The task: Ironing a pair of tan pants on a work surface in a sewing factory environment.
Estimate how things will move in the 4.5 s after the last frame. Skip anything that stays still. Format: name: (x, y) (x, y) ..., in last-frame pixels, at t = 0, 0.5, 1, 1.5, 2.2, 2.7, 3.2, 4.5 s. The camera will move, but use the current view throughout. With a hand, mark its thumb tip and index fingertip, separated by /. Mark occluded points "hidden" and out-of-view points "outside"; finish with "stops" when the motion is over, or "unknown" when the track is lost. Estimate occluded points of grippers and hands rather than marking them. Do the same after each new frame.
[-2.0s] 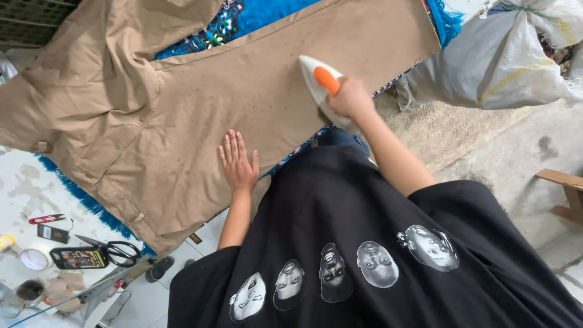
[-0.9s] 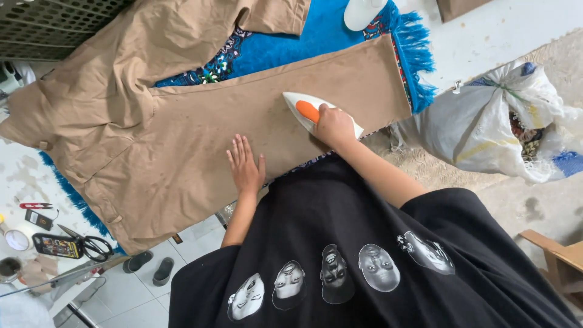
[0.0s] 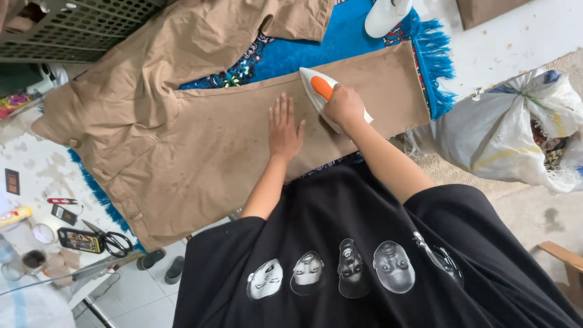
white and orange iron: (328, 97) (389, 84) (359, 93) (377, 98) (377, 94) (389, 84) (380, 86) (347, 128)
left hand: (302, 120)/(290, 98) (281, 93)/(262, 74) (282, 95)/(263, 77) (283, 94)/(263, 76) (281, 94)/(263, 75) (283, 94)/(263, 76) (282, 95)/(263, 76) (316, 111)/(306, 85)
right hand: (329, 105)/(336, 97) (389, 80)/(402, 84) (361, 100)/(369, 96) (378, 105)/(386, 104) (378, 103)/(384, 101) (390, 89)/(399, 87) (381, 94)/(389, 91) (356, 138)/(361, 138)

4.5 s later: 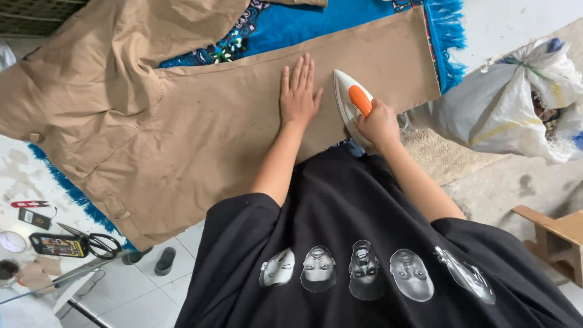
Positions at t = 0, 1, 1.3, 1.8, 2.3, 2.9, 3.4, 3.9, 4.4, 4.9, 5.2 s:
white and orange iron: (356, 107) (356, 91) (341, 34) (368, 93) (366, 55) (371, 28) (402, 81) (386, 41) (382, 39) (397, 90) (383, 41)
right hand: (367, 117)/(371, 117) (357, 84)/(370, 97) (339, 10)/(352, 30) (367, 89)/(380, 102) (364, 44)/(378, 60) (366, 5)/(379, 21) (402, 74)/(415, 86) (388, 24)/(398, 49) (376, 24)/(389, 41) (396, 84)/(410, 98) (384, 25)/(392, 49)

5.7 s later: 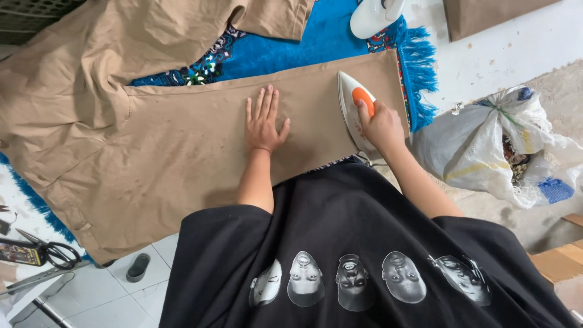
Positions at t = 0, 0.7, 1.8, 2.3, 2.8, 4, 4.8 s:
white and orange iron: (360, 109) (362, 117) (376, 105) (376, 89) (380, 107) (381, 130) (369, 94)
right hand: (358, 103)/(371, 117) (360, 109)/(373, 123) (376, 94)/(385, 112) (378, 70)/(381, 94) (383, 93)/(386, 110) (377, 120)/(384, 140) (363, 77)/(373, 96)

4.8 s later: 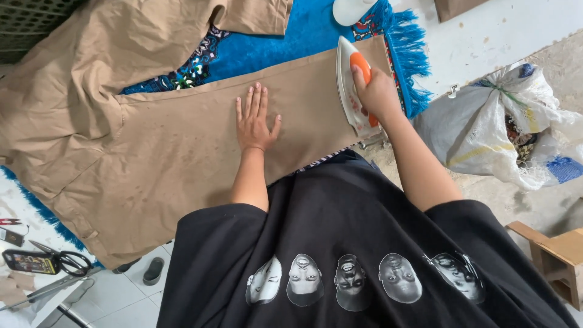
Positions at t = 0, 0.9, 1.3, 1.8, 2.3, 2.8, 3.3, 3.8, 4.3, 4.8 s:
white and orange iron: (358, 84) (339, 103) (373, 87) (378, 96) (384, 112) (340, 104) (348, 79) (337, 138) (379, 124) (275, 168)
left hand: (279, 117)/(265, 88) (279, 116)/(265, 87) (279, 117)/(265, 87) (279, 118)/(265, 88) (279, 118)/(265, 88) (278, 116)/(264, 88) (279, 116)/(265, 88) (277, 120)/(263, 94) (247, 201)/(227, 173) (225, 214)/(208, 190)
right hand: (349, 67)/(363, 86) (335, 98)/(349, 112) (369, 69)/(382, 84) (378, 82)/(388, 100) (386, 98)/(395, 115) (329, 93)/(339, 108) (344, 62)/(354, 77) (330, 133)/(341, 144) (385, 103)/(391, 118) (264, 169)/(277, 170)

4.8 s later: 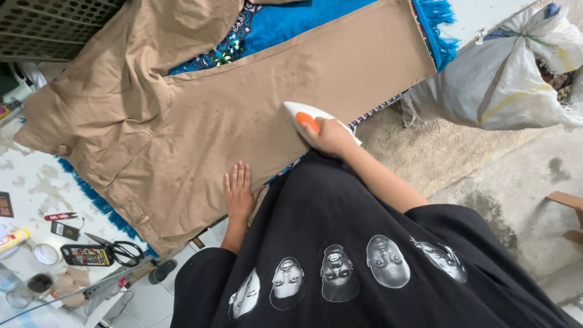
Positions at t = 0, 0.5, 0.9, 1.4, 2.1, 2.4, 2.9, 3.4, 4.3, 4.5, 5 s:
white and orange iron: (314, 126) (380, 82) (289, 116) (345, 70) (313, 62) (338, 55) (289, 72) (320, 52) (371, 89) (418, 91) outside
left hand: (265, 186)/(248, 163) (264, 185)/(247, 163) (260, 187)/(247, 165) (232, 166)/(217, 148) (229, 88)/(216, 65) (232, 88)/(218, 64) (230, 90)/(215, 65) (229, 90)/(215, 64) (241, 95)/(226, 72) (291, 128)/(279, 104) (320, 148)/(310, 122)
right hand: (305, 126)/(316, 129) (383, 55)/(386, 78) (280, 104)/(293, 117) (348, 42)/(356, 61) (311, 46)/(324, 61) (338, 30)/(344, 56) (282, 65)/(299, 78) (316, 29)/(325, 54) (372, 71)/(386, 87) (416, 70)/(420, 89) (515, 0)/outside

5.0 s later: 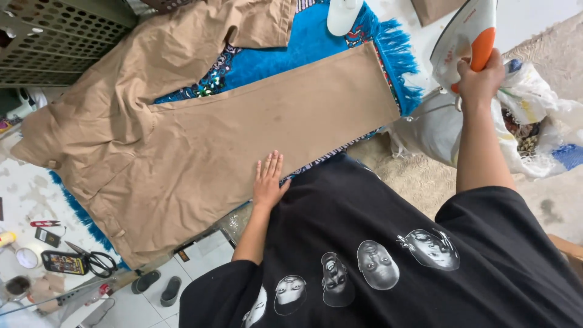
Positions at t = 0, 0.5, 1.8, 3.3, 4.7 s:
white and orange iron: (466, 44) (465, 45) (469, 46) (469, 46) (416, 98)
left hand: (290, 179)/(281, 155) (292, 180)/(281, 153) (293, 166)/(282, 145) (343, 125)/(335, 101) (326, 136)/(321, 116)
right hand: (464, 64)/(476, 64) (450, 61)/(459, 55) (387, 115)/(409, 106) (378, 91)/(377, 71) (429, 101)/(436, 97)

